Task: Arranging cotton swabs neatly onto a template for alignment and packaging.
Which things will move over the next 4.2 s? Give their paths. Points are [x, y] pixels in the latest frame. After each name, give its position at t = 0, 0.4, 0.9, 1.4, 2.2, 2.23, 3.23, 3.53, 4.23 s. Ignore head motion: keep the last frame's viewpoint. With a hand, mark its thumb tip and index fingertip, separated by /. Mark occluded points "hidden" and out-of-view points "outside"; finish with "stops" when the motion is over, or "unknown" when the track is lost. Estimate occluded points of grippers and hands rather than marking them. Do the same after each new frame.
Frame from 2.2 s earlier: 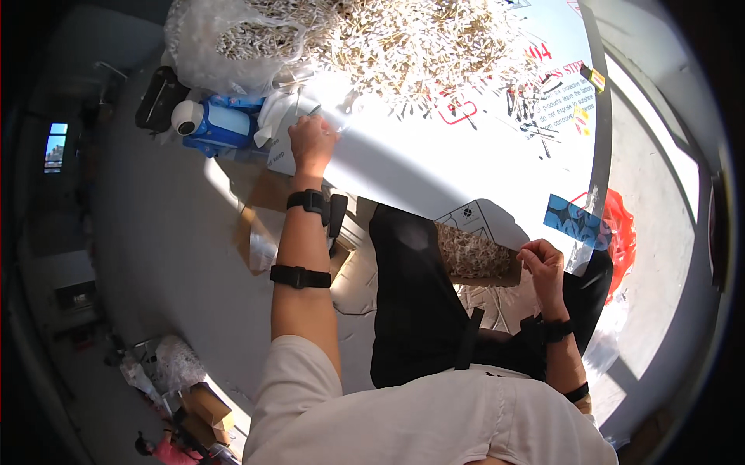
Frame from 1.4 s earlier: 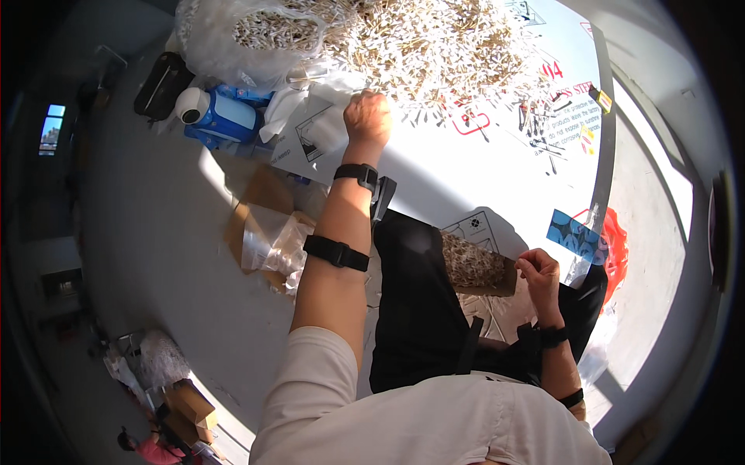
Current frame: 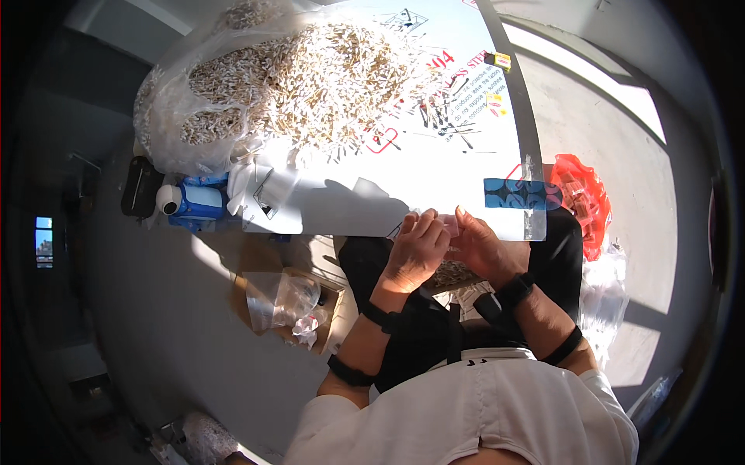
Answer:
small clear plastic bag: [448, 226] [477, 229] [525, 233] [548, 233] [570, 210] [571, 208] [569, 196] [570, 200] [551, 196]
left hand: [442, 240]/[442, 234] [460, 216]/[456, 213] [500, 227]/[491, 231] [524, 232]/[518, 235] [540, 203]/[542, 199] [543, 200]/[546, 197] [548, 181]/[551, 178] [541, 177]/[545, 174] [525, 178]/[522, 175]
right hand: [461, 208]/[439, 226] [496, 219]/[485, 218] [514, 229]/[510, 231] [528, 232]/[526, 236] [555, 222]/[545, 230] [555, 221]/[546, 227] [551, 199]/[545, 201] [543, 200]/[540, 201] [519, 207]/[522, 212]

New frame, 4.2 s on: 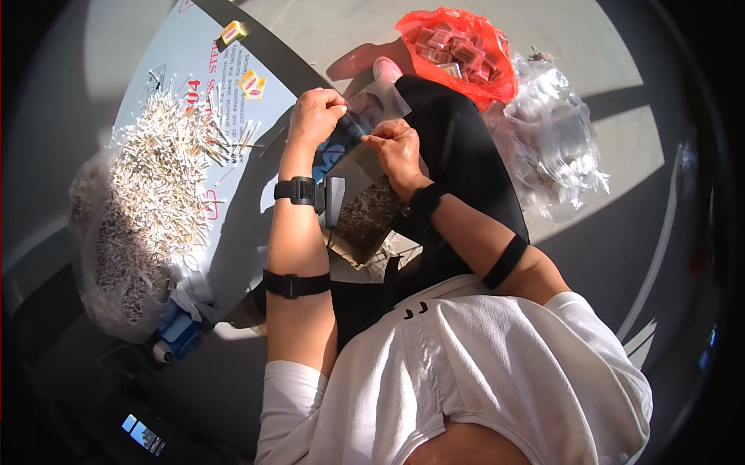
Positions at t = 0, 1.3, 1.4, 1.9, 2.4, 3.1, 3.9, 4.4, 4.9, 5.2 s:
bunch of wooden cotton swabs: hidden [249, 141] [249, 141] [256, 141] [288, 161] [295, 175] [308, 177] stops
left hand: [343, 108]/[340, 106] [278, 172]/[276, 167] [289, 185]/[286, 179] [253, 150]/[250, 143] [283, 173]/[281, 174] [282, 171]/[278, 169] [298, 189]/[293, 183] [315, 191]/[292, 171] [281, 185]/[264, 172] [255, 193]/[241, 183]
right hand: [363, 138]/[372, 138] [312, 159]/[310, 151] [313, 167]/[308, 160] [317, 179]/[312, 175] [320, 183]/[314, 179] [322, 164]/[309, 148] [318, 164]/[308, 157] [317, 159]/[301, 151] [310, 166]/[294, 153] [318, 154]/[307, 144]

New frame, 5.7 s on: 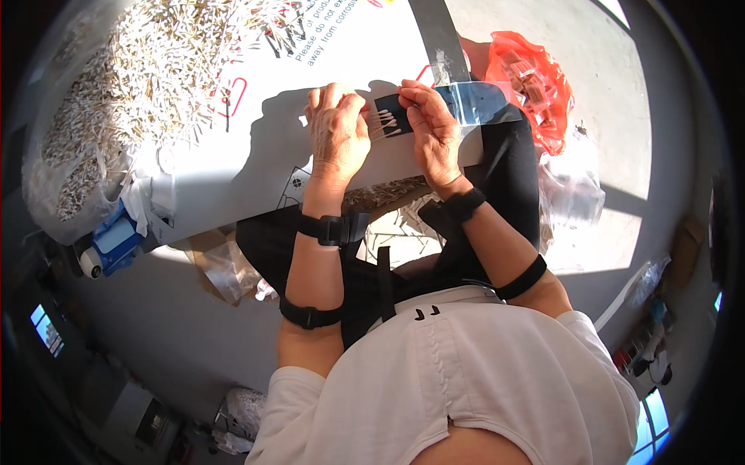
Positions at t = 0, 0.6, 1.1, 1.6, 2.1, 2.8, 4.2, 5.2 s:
left hand: [355, 117]/[362, 108] [357, 142]/[362, 133] [358, 143]/[361, 127] [354, 119]/[334, 94] [245, 121]/[232, 113] [290, 47]/[271, 51] [316, 85]/[316, 85] [353, 176]/[349, 174]
right hand: [407, 109]/[403, 94] [396, 129]/[394, 121] [401, 129]/[397, 121] [399, 109]/[391, 86] [421, 107]/[420, 90] [412, 115]/[412, 94] [406, 113]/[409, 95] [414, 106]/[411, 94]

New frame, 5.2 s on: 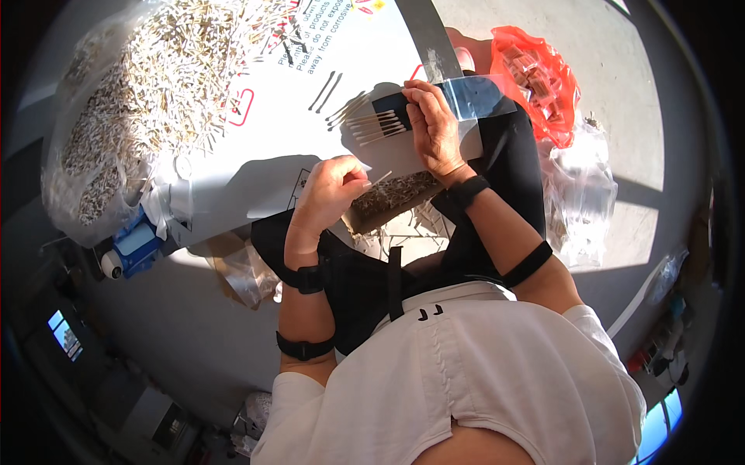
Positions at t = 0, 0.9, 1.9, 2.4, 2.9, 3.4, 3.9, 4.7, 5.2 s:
bunch of wooden cotton swabs: [375, 127] [369, 123] [382, 121] [384, 119] [385, 116] [390, 114] [390, 116] [388, 117] [386, 122]
left hand: [357, 177]/[353, 175] [336, 110]/[327, 91] [297, 69]/[288, 68] [344, 100]/[348, 96] [360, 100]/[345, 79] [398, 127]/[370, 88] [416, 144]/[377, 99] [394, 136]/[371, 100] [375, 110]/[373, 106]
right hand: [410, 106]/[406, 94] [401, 100]/[393, 81] [419, 96]/[412, 82] [421, 92]/[413, 76] [400, 93]/[392, 75] [432, 93]/[422, 77] [420, 123]/[419, 120] stops

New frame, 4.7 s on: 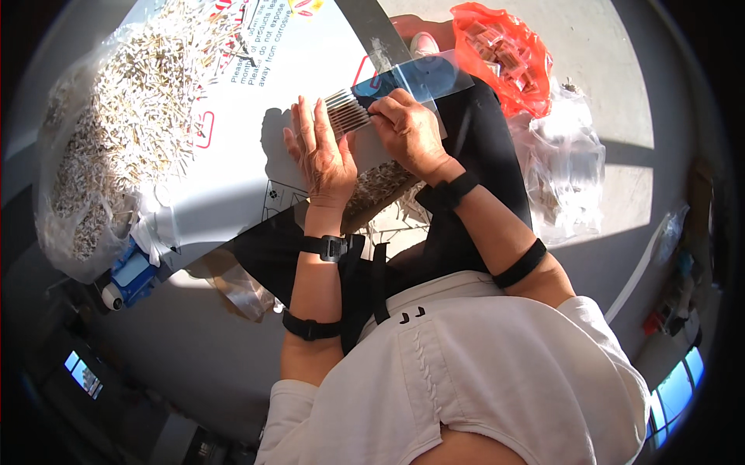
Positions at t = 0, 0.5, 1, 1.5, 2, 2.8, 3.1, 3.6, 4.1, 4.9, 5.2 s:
single wooden cotton swab: hidden [339, 104] [340, 104] [357, 116] hidden hidden hidden hidden hidden hidden hidden
left hand: [354, 132]/[324, 100] [332, 109]/[328, 106] [327, 97]/[324, 93] [351, 123]/[350, 125] [353, 181]/[351, 179] [322, 119]/[323, 104] [285, 100]/[281, 94] [259, 78]/[257, 77] [299, 107]/[288, 88] [311, 107]/[299, 90] [309, 110]/[293, 91]
right hand: [376, 117]/[374, 113] [379, 117]/[375, 113] [376, 110]/[375, 105] [372, 109]/[364, 115] [390, 156]/[393, 157] [386, 129]/[386, 130] [390, 123]/[388, 123] [390, 122]/[388, 120] [367, 85]/[359, 68] [357, 92]/[348, 69] [361, 88]/[352, 67]

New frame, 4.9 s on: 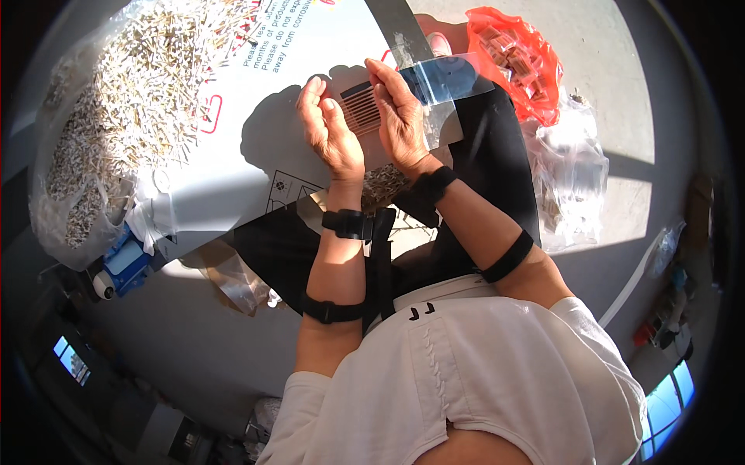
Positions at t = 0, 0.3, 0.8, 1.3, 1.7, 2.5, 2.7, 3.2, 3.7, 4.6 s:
bunch of wooden cotton swabs: [359, 109] [359, 109] [365, 108] [365, 110] [365, 110] [365, 111] [366, 110] [367, 111] [369, 112] [383, 122]
left hand: [329, 97]/[316, 79] [327, 100]/[310, 79] [392, 141]/[353, 95] unknown
right hand: [377, 86]/[369, 62] [381, 82]/[373, 60] [396, 114]/[395, 111] [393, 119]/[391, 116] [392, 111]/[390, 108] [389, 108]/[384, 98] [389, 111]/[384, 101] [387, 105]/[380, 92] [388, 103]/[382, 96] [265, 41]/[274, 33]

